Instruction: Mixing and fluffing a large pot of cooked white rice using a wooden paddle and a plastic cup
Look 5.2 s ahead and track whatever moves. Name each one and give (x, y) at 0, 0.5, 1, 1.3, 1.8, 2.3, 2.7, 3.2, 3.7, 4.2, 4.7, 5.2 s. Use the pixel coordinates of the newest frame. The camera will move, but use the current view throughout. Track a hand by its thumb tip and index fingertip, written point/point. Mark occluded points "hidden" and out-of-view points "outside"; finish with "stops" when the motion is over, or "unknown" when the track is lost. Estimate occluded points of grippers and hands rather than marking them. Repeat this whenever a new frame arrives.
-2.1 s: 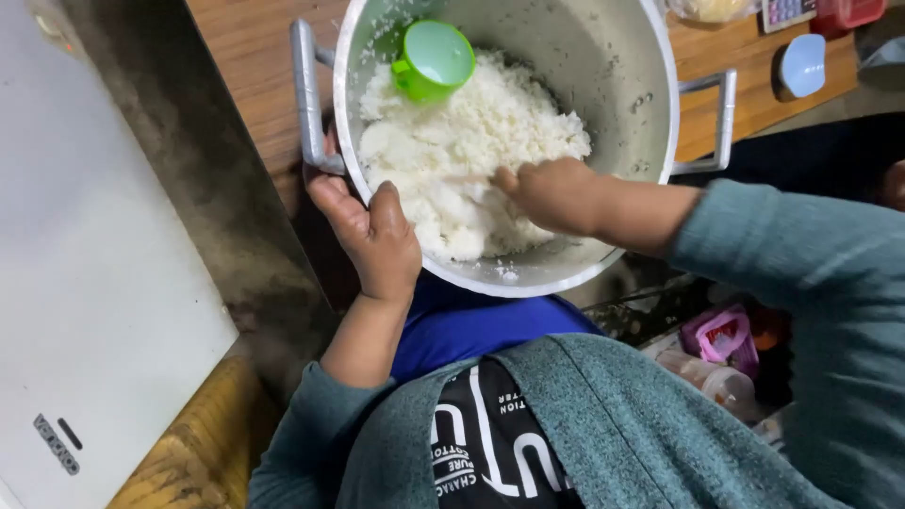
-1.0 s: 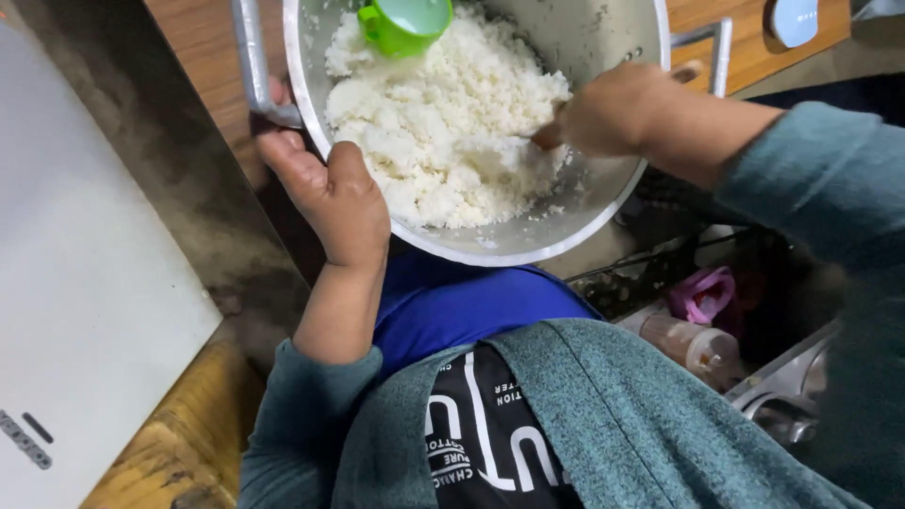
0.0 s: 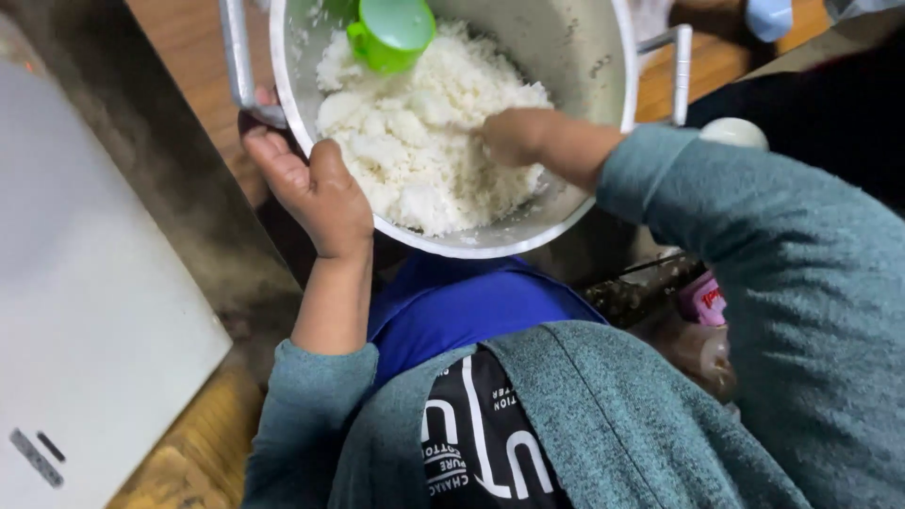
large aluminium pot: (452, 85) (442, 79) (468, 75) (484, 84) (489, 78) (460, 65) (477, 66) (464, 59) (446, 24) outside outside outside
wooden rice paddle: (478, 134) (498, 96) (528, 194) (559, 121) (581, 123) (582, 121) (581, 118) (514, 117) (383, 51) (347, 74) (376, 46) (385, 36)
green plastic cup: (392, 33) (392, 33) (392, 33) (392, 33) (392, 33) (442, 14) (473, 36) stops
left hand: (319, 149)/(271, 102) (308, 147)/(250, 88) (320, 140)/(257, 87) (370, 128)/(348, 61) (378, 24)/(370, 14) (415, 13)/outside (503, 3)/outside outside outside outside outside outside
right hand: (501, 143)/(486, 149) (531, 118)/(529, 72) (563, 200)/(557, 180) (569, 186)/(567, 146) (580, 187)/(581, 140) (588, 178)/(580, 140) (583, 179)/(579, 131) (532, 164)/(553, 149) (404, 61)/(412, 67) (362, 77)/(370, 84) (378, 45)/(401, 70) (404, 56)/(405, 50)

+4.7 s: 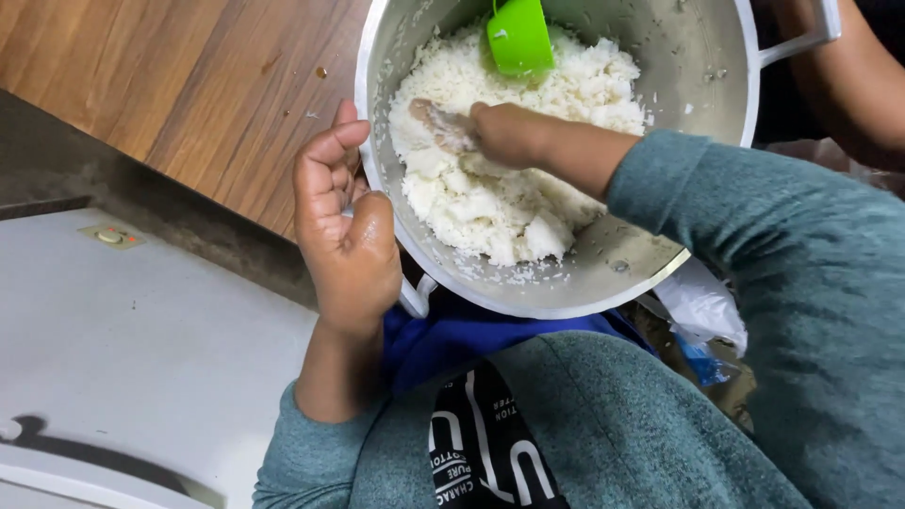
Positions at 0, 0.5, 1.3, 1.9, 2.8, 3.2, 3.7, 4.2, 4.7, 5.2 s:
large aluminium pot: (557, 127) (544, 139) (544, 154) (528, 145) (543, 164) (548, 168) (546, 163) (547, 162) (541, 160) (535, 167)
wooden rice paddle: (450, 129) (460, 122) (430, 173) (459, 89) (484, 178) (449, 192) (436, 135) (494, 99) (460, 78) (488, 131)
right hand: (459, 135)/(476, 129) (493, 137)/(479, 117) (477, 189)/(469, 173) (502, 100)/(501, 105) (534, 198)/(522, 178) (472, 197)/(471, 185) (446, 137)/(454, 145) (515, 121)/(507, 105) (479, 105)/(472, 87) (515, 153)/(510, 135)

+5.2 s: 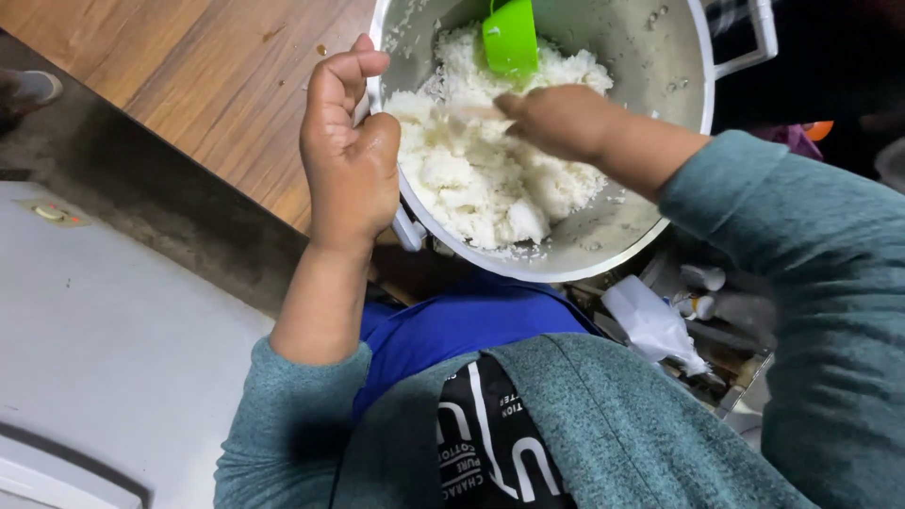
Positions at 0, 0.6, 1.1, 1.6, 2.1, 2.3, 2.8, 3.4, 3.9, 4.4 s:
large aluminium pot: (540, 110) (539, 78) (544, 73) (550, 83) (551, 85) (551, 79) (545, 93) (549, 89) (551, 102) (553, 98)
wooden rice paddle: (484, 112) (477, 141) (444, 101) (443, 105) (554, 116) (523, 125) (520, 115) (496, 84) (491, 116) (473, 113)
left hand: (378, 125)/(384, 68) (380, 129)/(387, 66) (379, 124)/(389, 59) (374, 118)/(384, 51) (379, 118)/(390, 52) (384, 117)/(390, 41) (381, 116)/(389, 50) (390, 117)/(404, 52) (378, 110)/(388, 49) (380, 109)/(385, 50)
right hand: (508, 133)/(503, 120) (528, 158)/(497, 134) (477, 121)/(453, 101) (486, 124)/(452, 105) (593, 120)/(586, 121) (554, 133)/(543, 146) (555, 134)/(545, 120) (511, 96)/(509, 99) (543, 136)/(512, 116) (533, 120)/(503, 108)

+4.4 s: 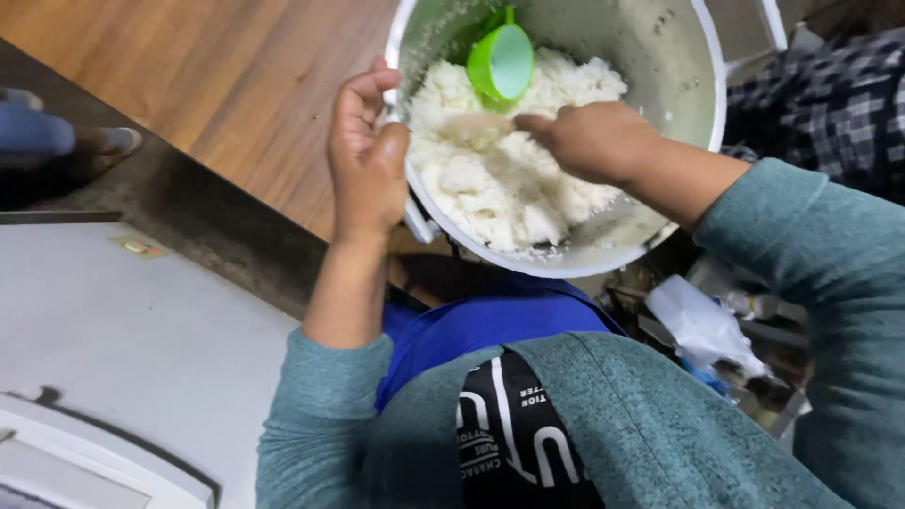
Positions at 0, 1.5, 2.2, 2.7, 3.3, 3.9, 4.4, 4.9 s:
wooden rice paddle: (488, 127) (487, 152) (486, 152) (470, 161) (488, 181) (469, 163) (571, 145) (692, 111)
green plastic cup: (501, 62) (501, 62) (501, 62) (501, 62) (501, 62) (501, 62) (501, 62) (523, 57)
left hand: (398, 133)/(398, 82) (398, 125)/(403, 80) (410, 167)/(392, 129) (395, 131)/(386, 112) (394, 91)/(377, 89) (401, 89)/(390, 92) (406, 97)/(395, 95) (506, 35)/(508, 48)
right hand: (545, 128)/(517, 120) (554, 146)/(505, 146) (522, 167)/(494, 151) (505, 175)/(481, 162) (523, 193)/(507, 183) (512, 172)/(478, 160) (633, 149)/(596, 139) (743, 178)/(728, 141)

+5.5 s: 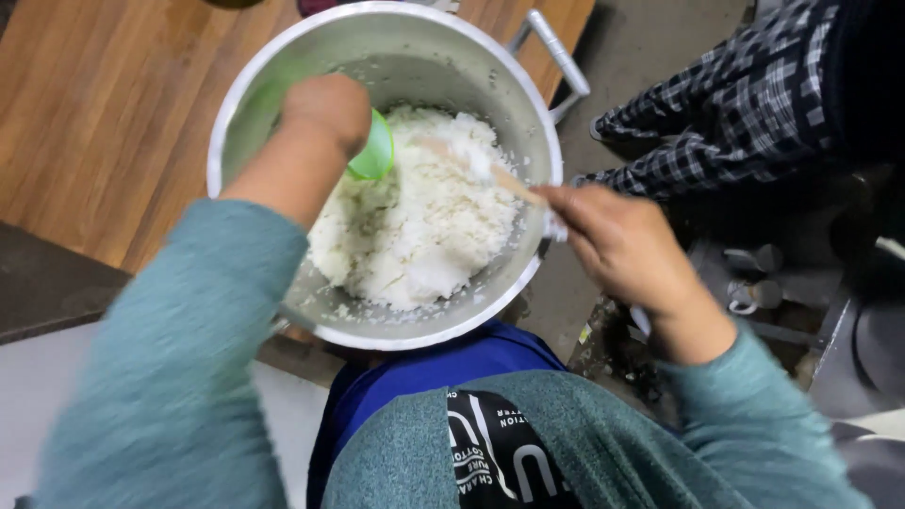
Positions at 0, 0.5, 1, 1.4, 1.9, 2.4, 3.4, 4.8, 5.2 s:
large aluminium pot: (385, 175) (385, 175) (388, 193) (389, 195) (396, 193) (394, 195) (394, 192) (385, 192) (382, 196)
wooden rice paddle: (498, 175) (415, 147) (428, 157) (417, 162) (413, 189) (411, 180) (369, 191) (425, 152) (408, 159)
green plastic cup: (368, 146) (295, 154) (290, 136) (301, 120) (305, 134) (306, 131) (305, 133) (291, 125) (283, 123)
left hand: (346, 109)/(349, 115) (286, 174)/(252, 174) (279, 148)/(245, 155) (285, 138)/(258, 146) (302, 145)/(265, 154) (300, 140)/(263, 149) (291, 138)/(262, 154) (282, 136)/(249, 147) (273, 137)/(243, 150)
right hand: (554, 223)/(537, 189) (457, 140)/(450, 122) (454, 154)/(463, 153) (416, 155)/(433, 156) (459, 200)/(442, 182) (423, 187)/(432, 193) (381, 184)/(428, 207) (448, 157)/(455, 162) (414, 154)/(447, 160)

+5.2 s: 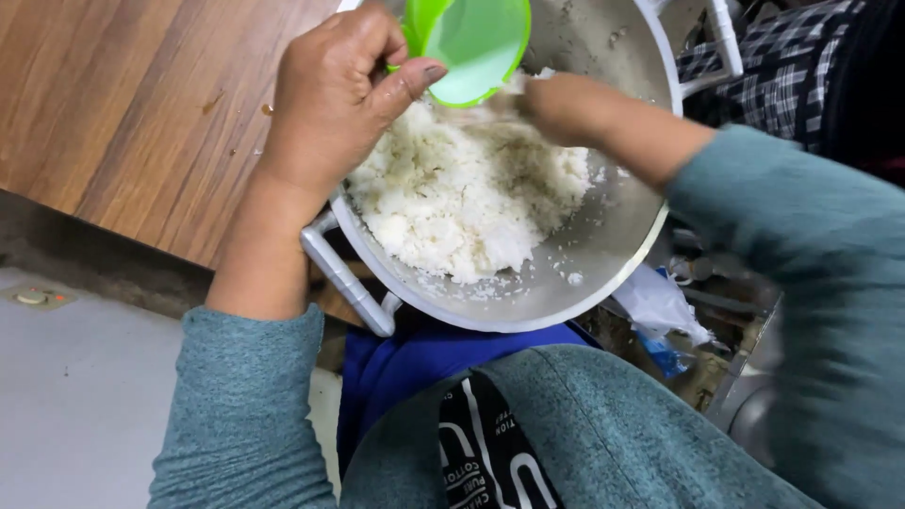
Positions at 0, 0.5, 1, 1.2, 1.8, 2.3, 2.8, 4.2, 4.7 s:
large aluminium pot: (505, 153) (505, 150) (504, 150) (504, 153) (502, 151) (502, 154) (504, 156) hidden (483, 149)
wooden rice paddle: (495, 110) (464, 113) (499, 125) (466, 116) (538, 121) (465, 149) (538, 143) (517, 168) (514, 183)
green plastic cup: (470, 47) (473, 51) (472, 55) (472, 56) (476, 65) (466, 63) (469, 57) hidden (452, 101)
right hand: (510, 105)/(535, 117) (496, 129)/(488, 111) (541, 149)/(550, 166) (485, 130)/(481, 133) (573, 126)/(578, 130) (475, 155)/(486, 153) (575, 157)/(581, 175) (548, 172)/(549, 158) (574, 201)/(546, 180)

